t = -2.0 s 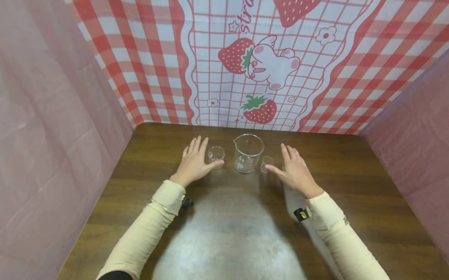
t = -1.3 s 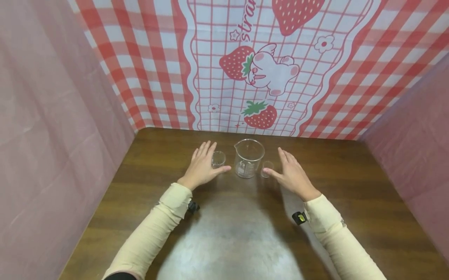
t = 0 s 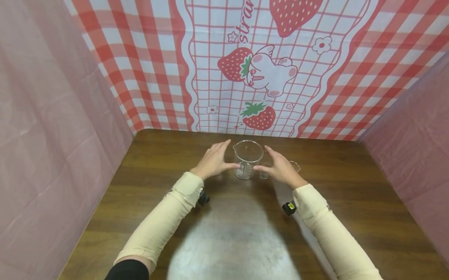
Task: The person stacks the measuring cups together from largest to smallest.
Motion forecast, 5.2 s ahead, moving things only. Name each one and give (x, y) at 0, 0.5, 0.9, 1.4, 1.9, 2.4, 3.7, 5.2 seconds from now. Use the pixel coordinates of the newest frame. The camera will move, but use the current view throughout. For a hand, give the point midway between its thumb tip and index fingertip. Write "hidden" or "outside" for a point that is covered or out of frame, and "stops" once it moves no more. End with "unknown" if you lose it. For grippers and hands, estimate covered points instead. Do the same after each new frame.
large glass beaker: (247, 159) (247, 159) (247, 159) (246, 160) (247, 160) (247, 163) (245, 175) (240, 194)
left hand: (239, 152) (243, 152) (245, 153) (246, 155) (247, 156) (248, 159) (244, 171) (240, 192)
right hand: (264, 156) (260, 156) (258, 157) (257, 158) (257, 158) (258, 161) (256, 172) (251, 193)

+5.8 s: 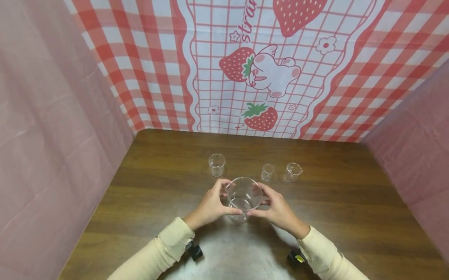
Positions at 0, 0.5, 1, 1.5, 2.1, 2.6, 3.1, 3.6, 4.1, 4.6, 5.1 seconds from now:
right hand: (254, 198) (254, 198) (255, 198) (257, 197) (261, 191) (260, 174) (250, 161) (238, 158) (230, 157) (221, 161) (223, 161)

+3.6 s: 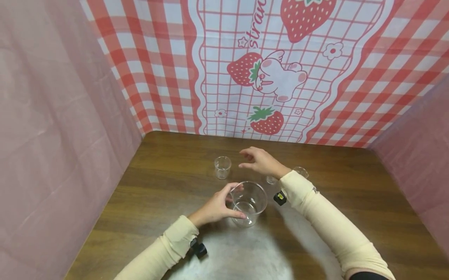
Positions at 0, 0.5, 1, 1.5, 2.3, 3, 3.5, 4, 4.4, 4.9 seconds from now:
medium glass beaker: (222, 167) (222, 167) (222, 167) (223, 167) (230, 167) (231, 167) (231, 166) (234, 167) (236, 165) (240, 163)
right hand: (244, 160) (236, 160) (227, 163) (229, 164) (235, 164) (235, 163) (234, 164) (237, 164) (240, 163) (243, 161)

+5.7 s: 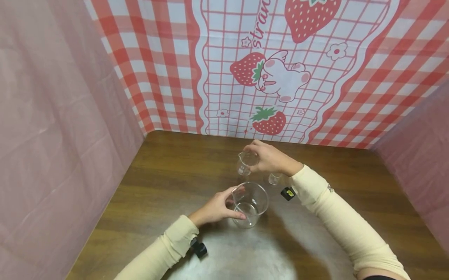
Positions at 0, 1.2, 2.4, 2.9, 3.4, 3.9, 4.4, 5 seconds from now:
medium glass beaker: (247, 163) (253, 165) (256, 185) (252, 194) (248, 199) (246, 203) (246, 205) (246, 207)
right hand: (250, 160) (256, 161) (259, 182) (255, 191) (252, 198) (250, 202) stops

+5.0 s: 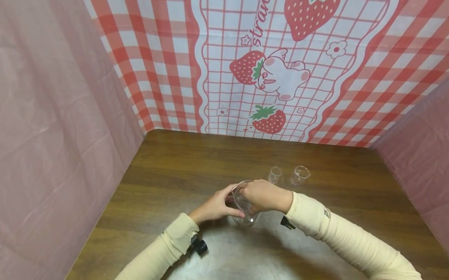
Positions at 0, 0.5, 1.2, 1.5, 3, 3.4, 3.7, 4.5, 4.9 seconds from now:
right hand: (250, 204) (248, 204) (246, 198) (249, 192) (267, 167) (269, 164) (276, 161) (289, 161) (296, 165)

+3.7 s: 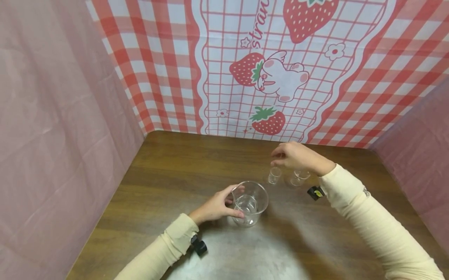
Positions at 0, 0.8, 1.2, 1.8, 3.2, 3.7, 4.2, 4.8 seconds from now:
right hand: (275, 161) (289, 161) (296, 166) (299, 171) stops

